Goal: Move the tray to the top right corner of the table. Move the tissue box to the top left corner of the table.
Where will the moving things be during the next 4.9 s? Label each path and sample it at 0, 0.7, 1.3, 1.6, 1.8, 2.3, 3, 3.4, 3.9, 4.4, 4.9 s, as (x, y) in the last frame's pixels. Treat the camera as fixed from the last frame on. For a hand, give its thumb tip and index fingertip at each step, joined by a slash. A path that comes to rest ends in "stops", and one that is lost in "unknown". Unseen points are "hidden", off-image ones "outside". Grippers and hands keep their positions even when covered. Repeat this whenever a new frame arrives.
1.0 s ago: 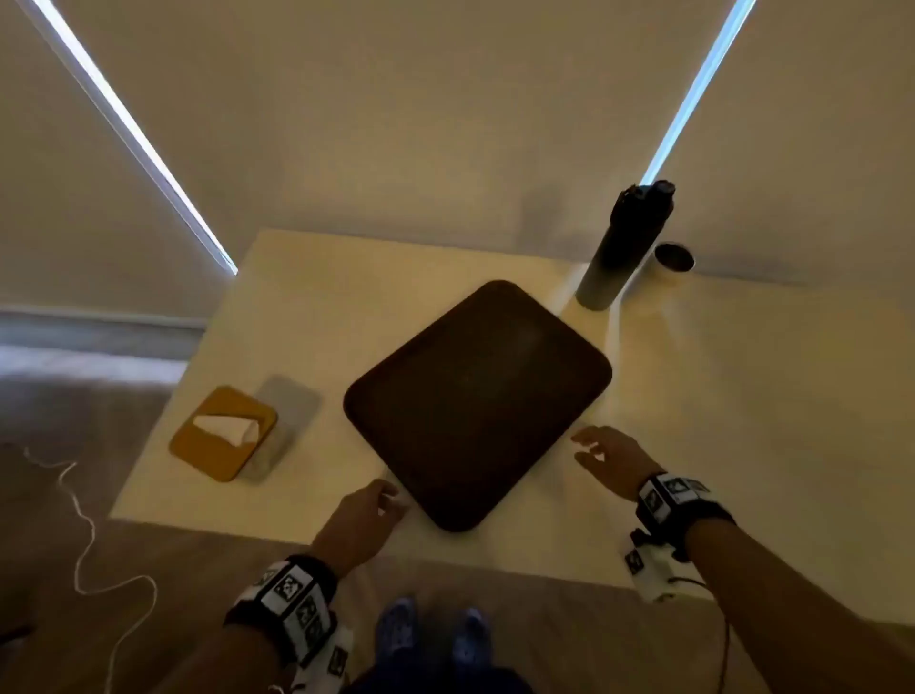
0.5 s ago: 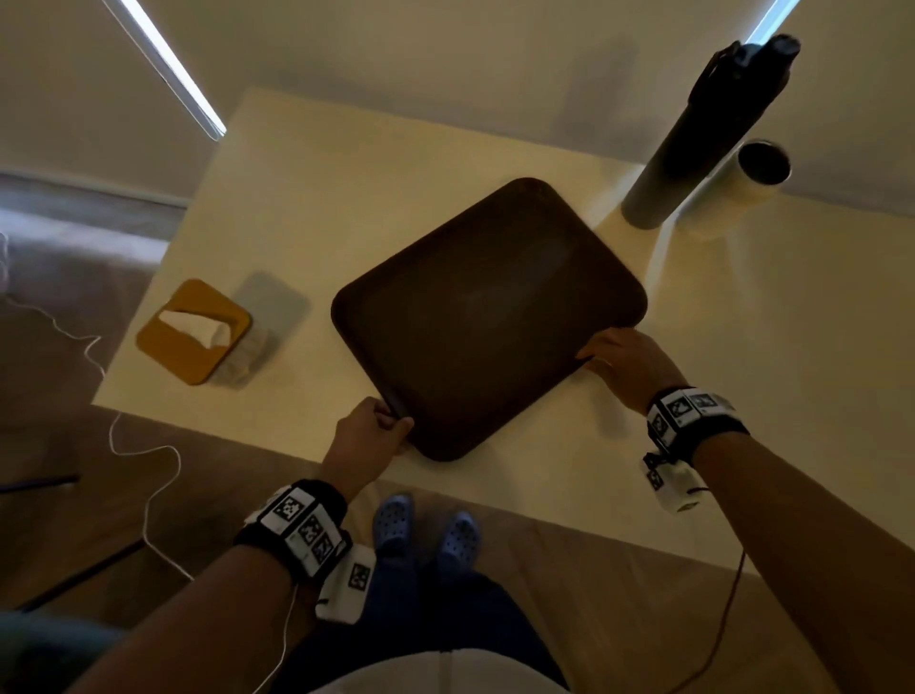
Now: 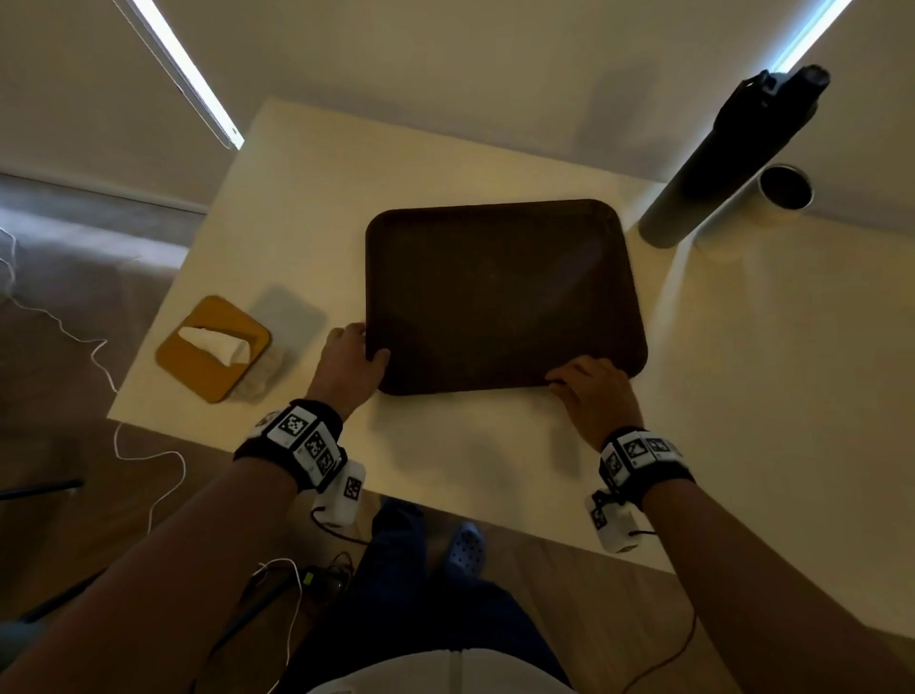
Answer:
dark brown tray: (503, 295) (483, 244) (486, 246) (488, 232) (489, 232) (489, 233) (496, 234) stops
tissue box with orange-brown lid: (214, 348) (214, 348) (214, 348) (214, 348) (214, 348) (214, 348) (214, 348) (223, 351) (236, 272) (290, 139) (293, 133)
left hand: (384, 351)/(367, 332) (413, 308)/(420, 288) (381, 307)/(355, 251) (388, 292)/(361, 237) (388, 292)/(362, 236) (388, 293)/(363, 235) (148, 358)/(141, 306) (177, 390)/(187, 333) (186, 301)/(197, 246) (255, 166)/(259, 122) (259, 155)/(265, 119)
right hand: (557, 387)/(554, 381) (497, 343)/(503, 333) (533, 350)/(591, 317) (541, 331)/(596, 293) (543, 331)/(594, 292) (543, 331)/(598, 295) (272, 367)/(298, 288) (229, 387)/(259, 321) (241, 308)/(274, 252) (297, 167)/(323, 123) (296, 153)/(324, 114)

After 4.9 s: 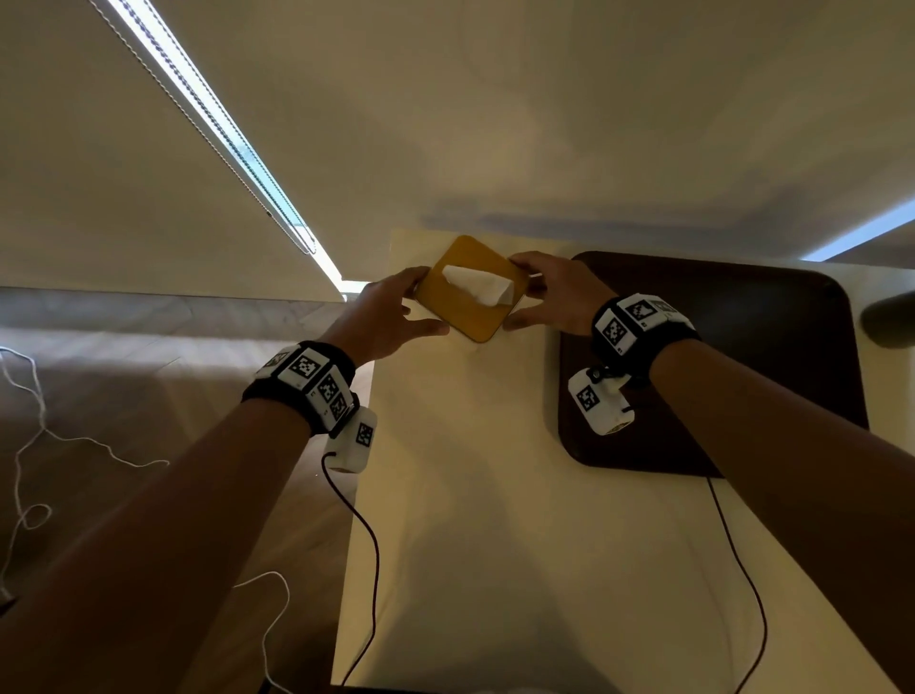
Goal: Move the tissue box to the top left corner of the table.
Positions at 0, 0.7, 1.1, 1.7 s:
tissue box with orange-brown lid: (472, 289) (471, 285) (480, 271) (477, 275)
right hand: (502, 328)/(508, 262) (459, 347)/(510, 285) (493, 323)/(516, 254) (490, 328)/(515, 261)

